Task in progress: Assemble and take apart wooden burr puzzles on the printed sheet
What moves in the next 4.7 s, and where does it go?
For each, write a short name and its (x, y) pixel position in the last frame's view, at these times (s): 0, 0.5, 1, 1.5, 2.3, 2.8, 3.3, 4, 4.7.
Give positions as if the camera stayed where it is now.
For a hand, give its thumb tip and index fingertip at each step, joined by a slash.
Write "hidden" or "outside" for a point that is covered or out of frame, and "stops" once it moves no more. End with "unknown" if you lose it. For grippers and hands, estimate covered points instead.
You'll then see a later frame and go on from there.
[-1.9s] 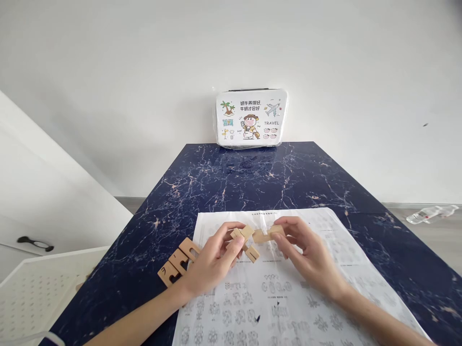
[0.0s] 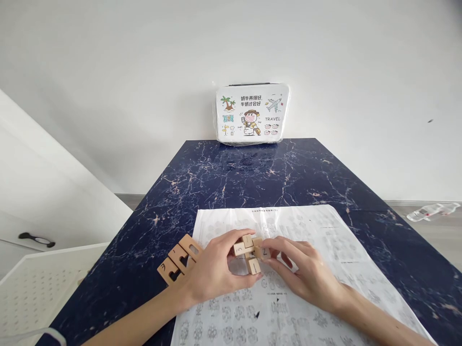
pale wooden block burr puzzle: (248, 253) (249, 258) (253, 258) (255, 269) (305, 204) (309, 202) stops
pale wooden notched block marked 2: (263, 252) (258, 260) (256, 259) (260, 271) hidden hidden hidden hidden hidden
flat notched wooden slat marked 3: (169, 271) (169, 271) (169, 271) (169, 271) (169, 271) (169, 271) (183, 294) (235, 283) (249, 262)
flat notched wooden slat marked 1: (180, 258) (180, 258) (180, 258) (180, 258) (180, 258) (180, 258) (191, 274) (239, 262) (254, 246)
flat slotted wooden slat marked 2: (191, 247) (191, 247) (191, 247) (191, 247) (191, 247) (191, 247) (200, 261) (245, 250) (257, 234)
left hand: (261, 278)/(258, 234) (263, 285)/(264, 242) (266, 289)/(265, 239) (264, 297)/(270, 245) (248, 246)/(250, 229) (251, 258)/(260, 251) (200, 283)/(204, 230) (244, 263)/(245, 219) (244, 234)/(252, 211)
right hand: (268, 260)/(258, 250) (264, 270)/(251, 258) (266, 253)/(261, 250) (263, 255)/(268, 275) (301, 206)/(300, 212) (272, 230)/(269, 246) (269, 238)/(272, 254) (270, 239)/(276, 254) (269, 234)/(274, 250)

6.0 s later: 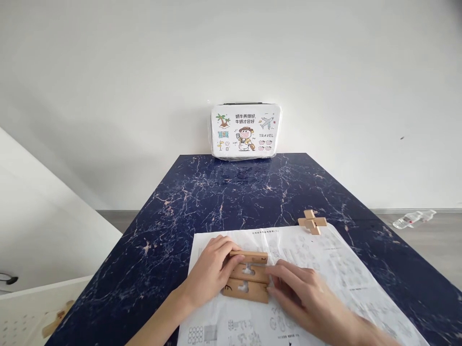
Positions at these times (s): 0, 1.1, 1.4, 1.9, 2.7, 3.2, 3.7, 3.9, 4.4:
flat notched wooden slat marked 3: (246, 290) (245, 315) (249, 331) (258, 277) (272, 255) (270, 263) (269, 265) (270, 267) (267, 263)
flat notched wooden slat marked 1: (249, 273) (257, 281) stops
flat slotted wooden slat marked 2: (249, 258) (248, 254) (249, 254) (244, 247) (246, 238) (248, 244) (250, 243) (250, 245) (266, 262)
left hand: (243, 253)/(244, 262) (242, 250)/(243, 258) (240, 250)/(242, 257) (237, 243)/(242, 247) (245, 259)/(245, 246) (244, 263)/(248, 251) (246, 259)/(249, 253) (247, 263)/(250, 256) (257, 277)/(262, 270)
right hand: (271, 288)/(263, 283) (265, 317)/(263, 305) (266, 321)/(271, 320) (272, 275)/(279, 289) (285, 259)/(291, 277) (278, 268)/(290, 288) (276, 274)/(290, 292) (275, 276)/(290, 297) (274, 279)/(285, 305)

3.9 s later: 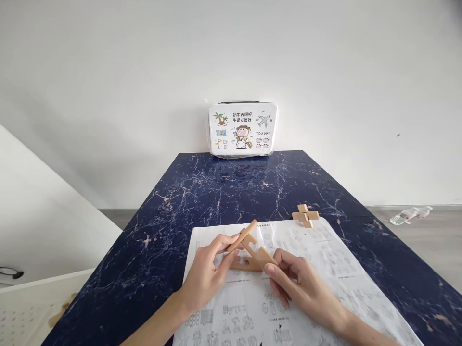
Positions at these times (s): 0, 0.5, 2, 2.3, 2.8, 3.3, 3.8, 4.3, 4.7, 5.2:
flat notched wooden slat marked 3: (258, 254) (256, 250) (256, 251) (266, 242) (269, 236) (264, 242) (261, 246) (259, 251) (262, 255) (256, 254)
flat notched wooden slat marked 1: (245, 264) (245, 264) hidden (243, 267) (248, 265) (229, 234) (236, 236) (233, 240) (241, 248) (239, 259)
flat slotted wooden slat marked 2: (243, 235) (257, 251) (263, 256) (269, 245) (272, 241) (268, 247) (266, 250) (264, 256) stops
left hand: (240, 252)/(243, 246) (249, 266)/(255, 259) (250, 271)/(263, 252) (244, 263)/(244, 246) (251, 271)/(238, 274) (227, 235)/(232, 235) (232, 238)/(237, 236) (235, 241)/(239, 237) (240, 244)/(244, 248) (236, 246)/(234, 257)
right hand: (266, 263)/(280, 283) (264, 267)/(274, 290) (258, 274)/(272, 293) (268, 259)/(282, 281) (274, 252)/(289, 272) (271, 259)/(283, 276) (271, 264)/(283, 280) (269, 269)/(280, 282) (269, 269)/(271, 279) (269, 273)/(284, 286)

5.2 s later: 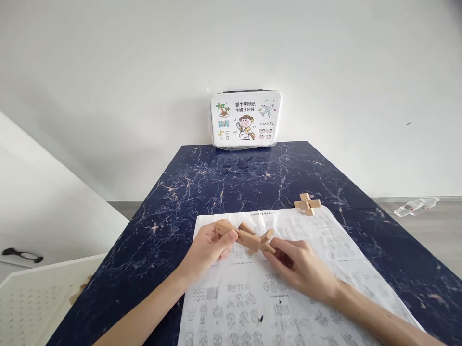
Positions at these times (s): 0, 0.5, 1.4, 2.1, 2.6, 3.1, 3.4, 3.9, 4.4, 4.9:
flat notched wooden slat marked 3: (257, 238) (255, 245) hidden (251, 248) (250, 252) (252, 251) (251, 252) (253, 252) stops
flat notched wooden slat marked 1: (240, 237) (237, 244) (264, 246) (261, 252) (257, 255) (257, 256) (257, 256) (260, 256) (262, 249) (259, 250)
flat slotted wooden slat marked 2: (266, 239) (261, 244) (267, 243) (263, 246) (261, 250) (260, 249) (260, 250) (263, 251) (269, 246) (266, 248)
left hand: (238, 229)/(236, 240) (239, 225)/(243, 220) (272, 223)/(276, 223) (261, 289)/(268, 227) (264, 287)/(268, 231) (262, 286)/(268, 231) (263, 289)/(266, 232) (268, 291)/(268, 230) (266, 272)/(267, 232) (268, 265)/(271, 234)
right hand: (269, 254)/(283, 266) (268, 257)/(280, 269) (267, 261)/(276, 273) (268, 260)/(275, 272) (267, 263)/(275, 275) (269, 264)/(282, 277) (269, 265)/(280, 278) (269, 265)/(279, 277) (271, 259)/(273, 275) (269, 255)/(276, 273)

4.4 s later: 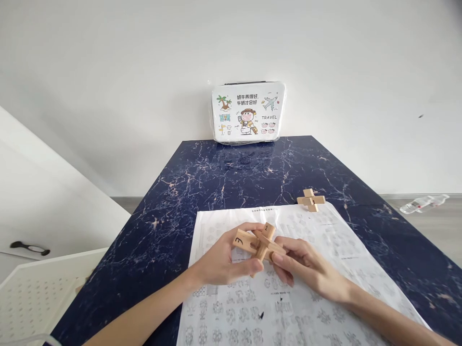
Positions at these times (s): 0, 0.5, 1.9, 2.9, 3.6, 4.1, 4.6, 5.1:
flat notched wooden slat marked 3: (256, 246) (255, 246) (256, 244) (255, 243) (256, 244) (278, 204) (294, 201) (294, 199)
flat notched wooden slat marked 1: (263, 246) (260, 246) (262, 245) (264, 239) (259, 237) (276, 209) (297, 199) (295, 199)
flat slotted wooden slat marked 2: (269, 243) (266, 244) (269, 243) (259, 258) (257, 256) (284, 198) (297, 203) (296, 203)
left hand: (266, 270)/(268, 228) (269, 262)/(271, 231) (266, 256)/(270, 229) (266, 276)/(268, 234) (259, 271)/(264, 230) (255, 228)/(257, 217) (258, 232)/(259, 231) (261, 236)/(263, 245)
right hand: (271, 256)/(273, 273) (269, 252)/(276, 271) (269, 254)/(272, 270) (270, 252)/(276, 269) (272, 251)/(280, 270) (293, 211)/(290, 229) (294, 207)/(289, 218) (273, 234)/(278, 251)

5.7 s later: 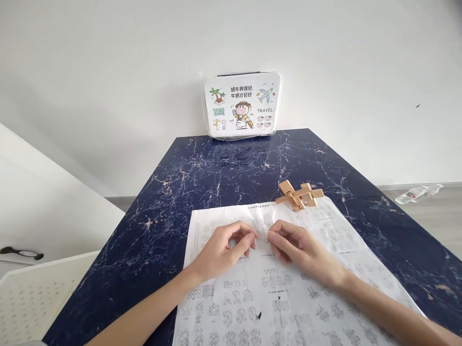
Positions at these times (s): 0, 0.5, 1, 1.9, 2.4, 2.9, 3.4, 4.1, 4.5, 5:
pale wooden block burr puzzle: (310, 194) (310, 194) (310, 194) (310, 194) (310, 194) (310, 194) (308, 193) (316, 191) (325, 188) (282, 239)
left hand: (257, 235)/(259, 244) (258, 235)/(259, 246) (257, 236)/(258, 246) (256, 234)/(257, 243) (254, 235)/(256, 243) (253, 234)/(255, 243) (254, 234)/(256, 242) (253, 232)/(254, 243) (253, 232)/(254, 243) (264, 257)/(261, 242)
right hand: (267, 234)/(273, 249) (266, 234)/(272, 251) (267, 232)/(272, 248) (306, 193)/(319, 221) (342, 179)/(352, 204) (348, 181)/(351, 187) (330, 182)/(327, 184) (336, 179)/(338, 189) (351, 176)/(360, 194) (305, 216)/(317, 241)

